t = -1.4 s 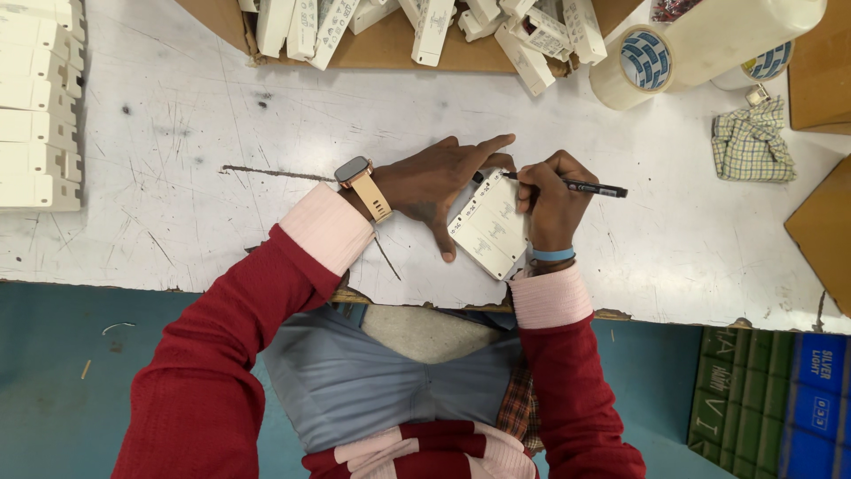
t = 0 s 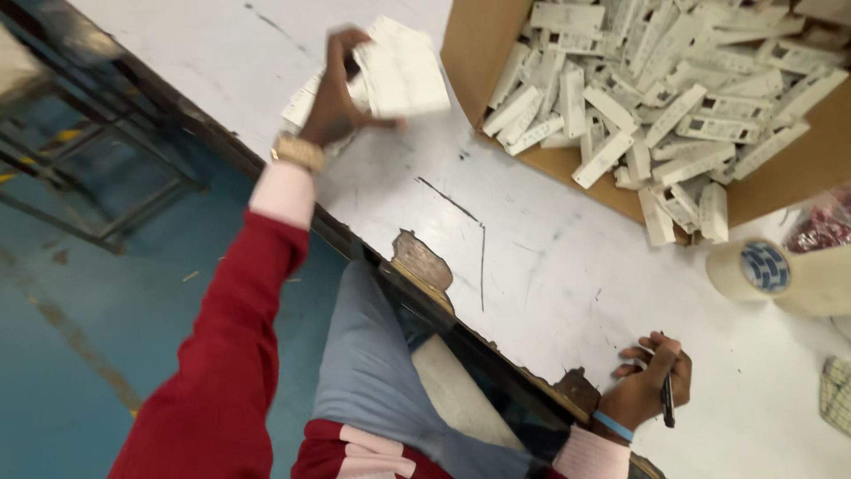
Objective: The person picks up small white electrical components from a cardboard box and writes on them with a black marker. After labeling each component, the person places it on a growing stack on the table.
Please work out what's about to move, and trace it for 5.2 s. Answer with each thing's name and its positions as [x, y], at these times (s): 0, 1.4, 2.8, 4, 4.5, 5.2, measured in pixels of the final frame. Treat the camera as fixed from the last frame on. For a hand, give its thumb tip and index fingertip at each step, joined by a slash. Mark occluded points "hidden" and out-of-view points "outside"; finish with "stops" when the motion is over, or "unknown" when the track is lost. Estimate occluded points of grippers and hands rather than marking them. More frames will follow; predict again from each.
black marker: [666, 389] [648, 352] [640, 354] [643, 354] [647, 359] [645, 365]
bunch of white electrical components: [399, 72] [321, 77] [310, 81] [324, 80] [313, 99] [313, 99]
left hand: [407, 131]/[373, 37] [305, 115]/[332, 44] [340, 103]/[291, 69] [345, 38]/[344, 35] [288, 26]/[283, 41] unknown
right hand: [675, 341]/[652, 337] [653, 305]/[627, 306] [644, 306]/[619, 309] [648, 307]/[621, 310] [652, 312]/[625, 314] [648, 316]/[621, 320]

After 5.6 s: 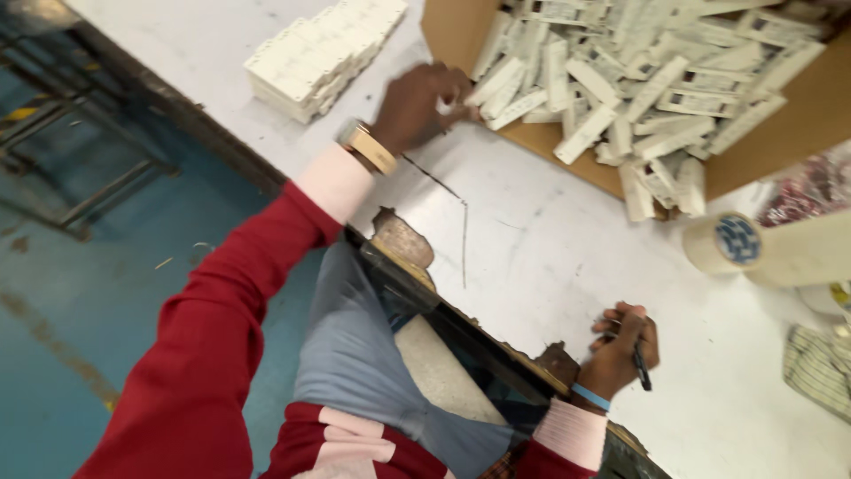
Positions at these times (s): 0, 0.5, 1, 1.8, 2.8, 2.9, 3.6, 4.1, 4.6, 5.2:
black marker: [638, 359] [636, 361] [606, 354] [600, 360] [637, 392] [636, 384] [691, 422] [636, 389] [606, 372] [618, 371]
white electrical component: hidden hidden [575, 281] [568, 266] [564, 265] [564, 265] [549, 280] [542, 311] [541, 330] [555, 330]
white electrical component: hidden hidden [575, 297] [575, 290] [565, 331] [568, 336] [570, 337] [570, 337] [563, 330] [574, 323]
white electrical component: hidden hidden [580, 315] [589, 327] [624, 348] [625, 350] [647, 377] [602, 345] [584, 330] [593, 316]
left hand: [473, 114]/[465, 92] [533, 144]/[527, 93] [556, 321]/[574, 271] [552, 304]/[550, 273] [536, 313]/[558, 300] [537, 319]/[563, 303] [536, 282]/[556, 266] [539, 342]/[550, 301] [526, 345]/[557, 292] [524, 344]/[607, 283]
right hand: [642, 308]/[616, 311] [645, 315]/[619, 313] [579, 317]/[605, 316] [576, 330]/[607, 320] [627, 356]/[664, 363] [629, 355]/[653, 352] [653, 386]/[704, 380] [593, 350]/[636, 355] [565, 349]/[602, 340] [631, 344]/[631, 334]

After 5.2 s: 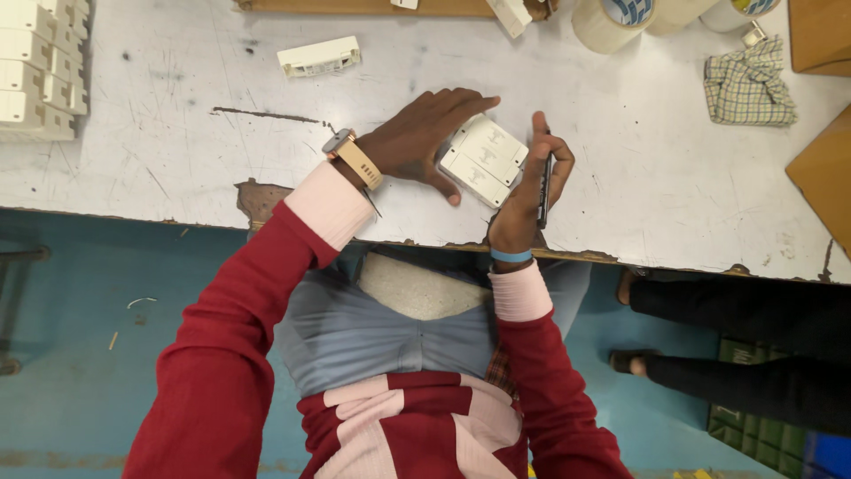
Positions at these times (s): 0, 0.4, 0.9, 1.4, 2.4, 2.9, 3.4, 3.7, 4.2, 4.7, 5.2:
black marker: [545, 181] [543, 177] [337, 89] [569, 134] [556, 172] [545, 169] [508, 192] [487, 182] stops
white electrical component: [472, 180] [474, 174] [471, 175] [469, 177] [472, 181] [471, 181] [455, 191] [447, 197] stops
white electrical component: [485, 161] [485, 157] [483, 158] [481, 158] [483, 163] [481, 161] [460, 166] [453, 171] stops
white electrical component: [499, 142] [497, 138] [511, 138] [493, 141] [493, 144] [492, 143] [474, 149] [466, 153] stops
white electrical component: [319, 57] [319, 57] [309, 65] [518, 117] [496, 114] [493, 114] [481, 129] [473, 133] stops
left hand: [454, 210]/[494, 98] [457, 199]/[492, 116] [450, 192]/[471, 122] [450, 195]/[470, 90] [448, 211]/[493, 91] [444, 215]/[491, 95] [423, 217]/[485, 108] [418, 225]/[482, 116] [416, 227]/[479, 120] stops
right hand: [543, 149]/[540, 136] [522, 139]/[545, 131] [315, 58]/[317, 57] [541, 134]/[556, 104] [539, 135]/[560, 126] [541, 137]/[545, 120] [473, 171]/[460, 170] [447, 179]/[444, 175] [452, 179]/[452, 183] stops

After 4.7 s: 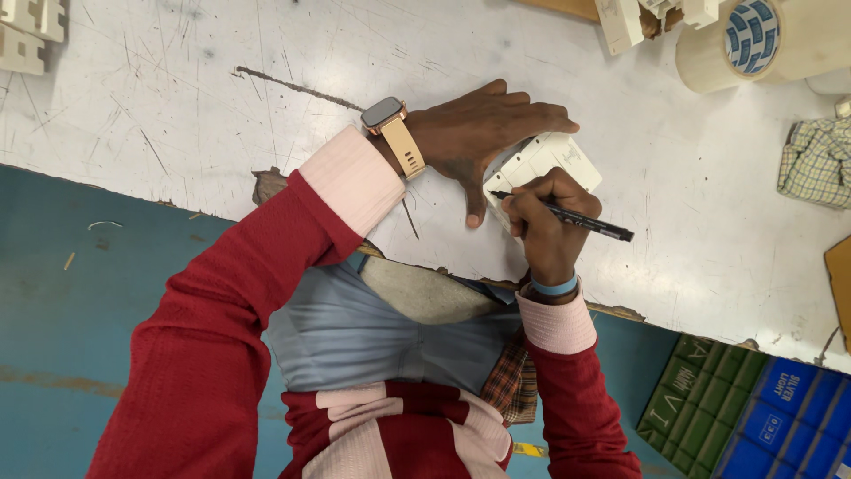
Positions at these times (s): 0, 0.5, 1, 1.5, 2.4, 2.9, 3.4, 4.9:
black marker: [564, 214] [563, 214] [566, 214] [567, 210] [567, 212] [584, 202] [583, 203] [585, 195]
white electrical component: [570, 158] [571, 158] [569, 158] [568, 156] [569, 159] [561, 150] stops
right hand: [519, 194]/[519, 202] [520, 194]/[521, 202] [524, 190]/[526, 202] [525, 185]/[526, 199] [525, 191]/[526, 203] [545, 182]/[544, 189] [547, 178]/[542, 188] [546, 170]/[542, 185]

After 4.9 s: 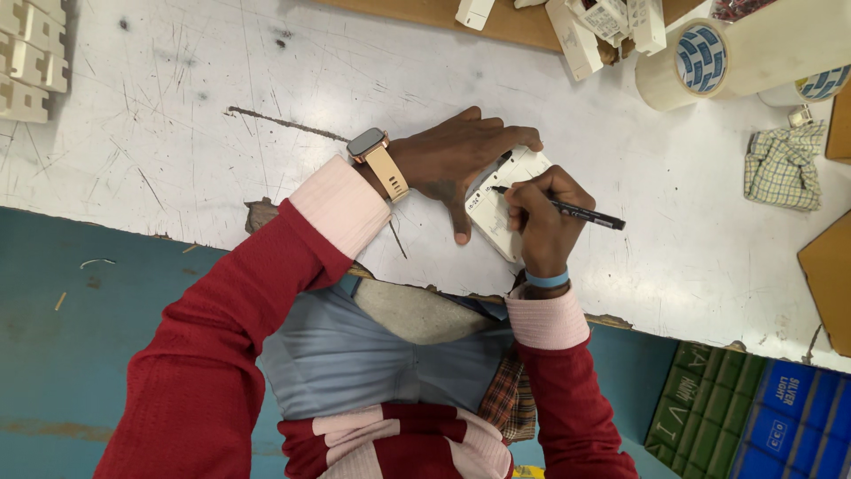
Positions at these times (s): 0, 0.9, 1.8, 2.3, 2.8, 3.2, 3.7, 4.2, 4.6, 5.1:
black marker: [560, 206] [559, 204] [573, 193] [575, 191] [574, 188] [580, 190] [579, 187] [581, 187] [598, 163] [591, 163]
white electrical component: [513, 174] [513, 173] [513, 189] [519, 189] [518, 189] [520, 188] [519, 189] [519, 189] [527, 194] [528, 196]
left hand: [455, 248]/[532, 154] [455, 246]/[533, 155] [453, 247]/[535, 135] [455, 249]/[537, 135] [455, 247]/[539, 135] [456, 247]/[539, 132] [454, 244]/[540, 133] [456, 245]/[540, 132] [453, 250]/[536, 135] [456, 249]/[541, 128]
right hand: [522, 185]/[520, 199] [525, 181]/[524, 195] [537, 173]/[535, 185] [540, 171]/[539, 186] [539, 169]/[537, 183] [545, 166]/[544, 180] [545, 163]/[545, 180] [547, 160]/[546, 178] [562, 146]/[559, 160] [553, 144]/[556, 163]

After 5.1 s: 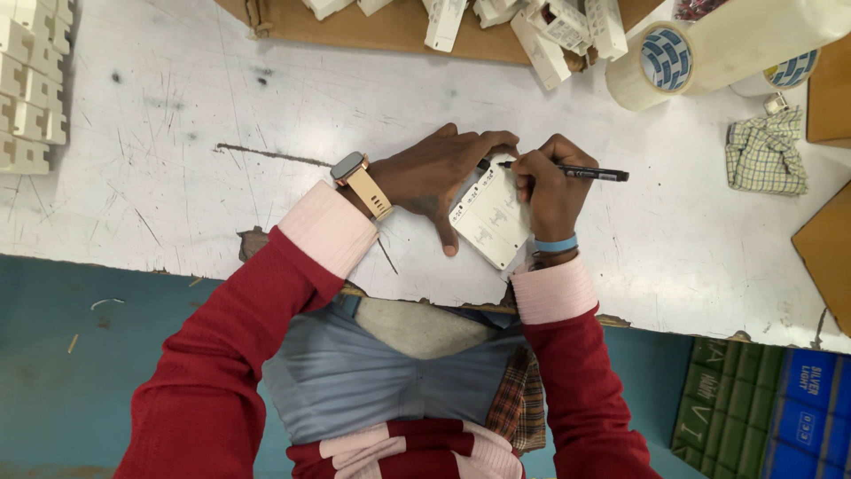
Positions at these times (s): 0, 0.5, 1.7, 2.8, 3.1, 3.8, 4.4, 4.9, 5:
black marker: [564, 170] [566, 173] [571, 173] [618, 248] [628, 227] [611, 214] stops
white electrical component: [480, 241] [478, 240] [480, 238] [502, 200] [491, 179] [191, 106] [109, 86] [100, 106] [100, 106]
white electrical component: [495, 225] [494, 224] [495, 223] [513, 179] [495, 150] [182, 70] [105, 37] [97, 57] [97, 57]
white electrical component: [508, 208] [508, 207] [508, 206] [524, 161] [501, 126] [171, 45] [99, 9] [100, 27] [100, 27]
white electrical component: [512, 180] [511, 175] [513, 179] [537, 140] [508, 95] [144, 13] outside outside outside
left hand: [445, 264]/[513, 143] [444, 263]/[511, 140] [441, 263]/[513, 126] [486, 227]/[531, 99] [486, 213]/[487, 79] [207, 168]/[114, 54] [246, 59]/[182, 12] [242, 71]/[251, 30] [309, 35]/[316, 3]
right hand: [526, 157]/[531, 174] [530, 156]/[530, 173] [537, 153]/[539, 168] [613, 197]/[608, 192] [622, 181]/[609, 178] [595, 166]/[586, 172] [588, 165]/[580, 170] [589, 173]/[586, 173] [590, 175]/[584, 176]

